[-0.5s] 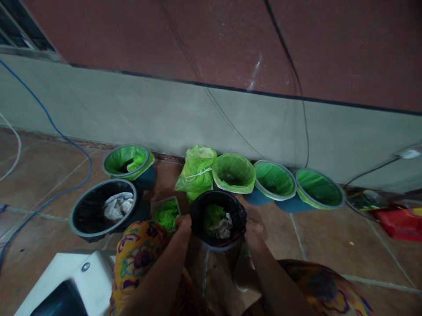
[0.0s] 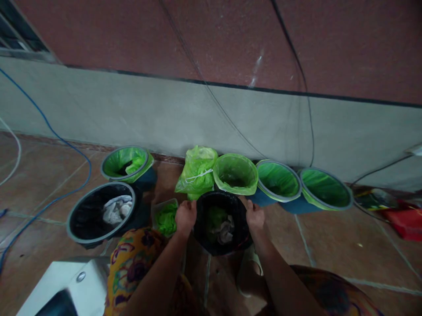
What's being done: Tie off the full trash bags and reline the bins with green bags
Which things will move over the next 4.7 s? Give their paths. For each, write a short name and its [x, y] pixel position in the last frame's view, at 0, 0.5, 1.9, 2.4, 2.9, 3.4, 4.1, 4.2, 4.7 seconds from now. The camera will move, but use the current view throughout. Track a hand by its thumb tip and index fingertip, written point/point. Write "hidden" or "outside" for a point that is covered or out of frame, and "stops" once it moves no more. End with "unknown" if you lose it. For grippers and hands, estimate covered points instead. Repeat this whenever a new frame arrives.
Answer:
left hand: [196, 203]/[194, 209] [200, 198]/[202, 199] [187, 212]/[187, 205] [209, 217]/[212, 214] [208, 197]/[207, 199] [224, 191]/[224, 193] [241, 182]/[242, 186] [237, 181]/[238, 182] [237, 204]/[238, 209]

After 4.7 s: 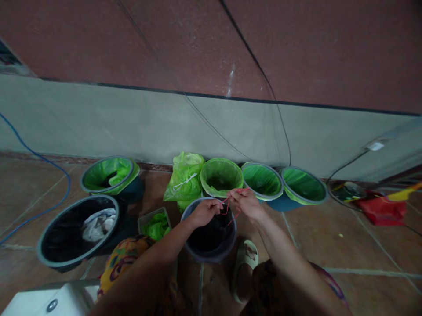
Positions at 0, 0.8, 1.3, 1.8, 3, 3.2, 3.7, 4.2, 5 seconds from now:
left hand: [221, 207]/[223, 212] [217, 197]/[219, 202] [224, 206]/[225, 212] [228, 216]/[223, 220] [223, 208]/[223, 208] [221, 214]/[222, 214] [219, 210]/[226, 208] [217, 204]/[221, 207] [214, 196]/[210, 204]
right hand: [227, 190]/[228, 197] [230, 209]/[234, 221] [224, 211]/[228, 220] [226, 200]/[229, 210] [224, 215]/[227, 220] [223, 215]/[226, 221] [221, 212]/[217, 213] [227, 199]/[222, 201] [229, 198]/[228, 201]

